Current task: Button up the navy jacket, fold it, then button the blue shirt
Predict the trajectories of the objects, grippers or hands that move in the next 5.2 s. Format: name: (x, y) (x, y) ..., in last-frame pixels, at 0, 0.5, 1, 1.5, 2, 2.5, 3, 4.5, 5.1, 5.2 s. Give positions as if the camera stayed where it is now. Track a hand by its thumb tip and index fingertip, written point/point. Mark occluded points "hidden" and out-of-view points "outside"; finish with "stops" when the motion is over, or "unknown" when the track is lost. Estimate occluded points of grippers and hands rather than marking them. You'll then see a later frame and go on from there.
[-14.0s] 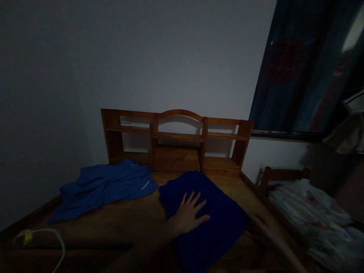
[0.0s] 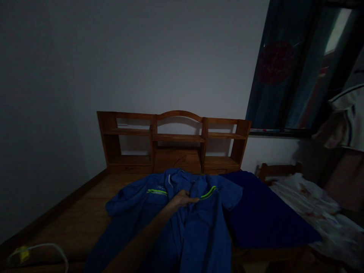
blue shirt with neon stripes: (173, 221) (173, 223) (173, 225) (175, 213) (173, 209) (173, 214) (174, 215) (171, 221) stops

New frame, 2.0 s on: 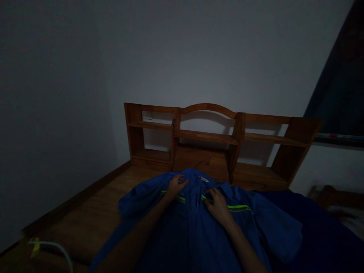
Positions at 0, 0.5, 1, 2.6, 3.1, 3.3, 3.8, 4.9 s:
blue shirt with neon stripes: (192, 226) (192, 233) (193, 236) (189, 243) (190, 236) (189, 237) (192, 233) (185, 230)
left hand: (188, 181)/(185, 177) (193, 192)/(187, 196) (202, 201)/(205, 191) unknown
right hand: (207, 200)/(205, 193) (210, 201)/(204, 197) (210, 203)/(205, 204) (226, 190)/(223, 185) (224, 190)/(222, 185) (224, 190)/(222, 185) (223, 189)/(221, 185) (195, 189)/(192, 187)

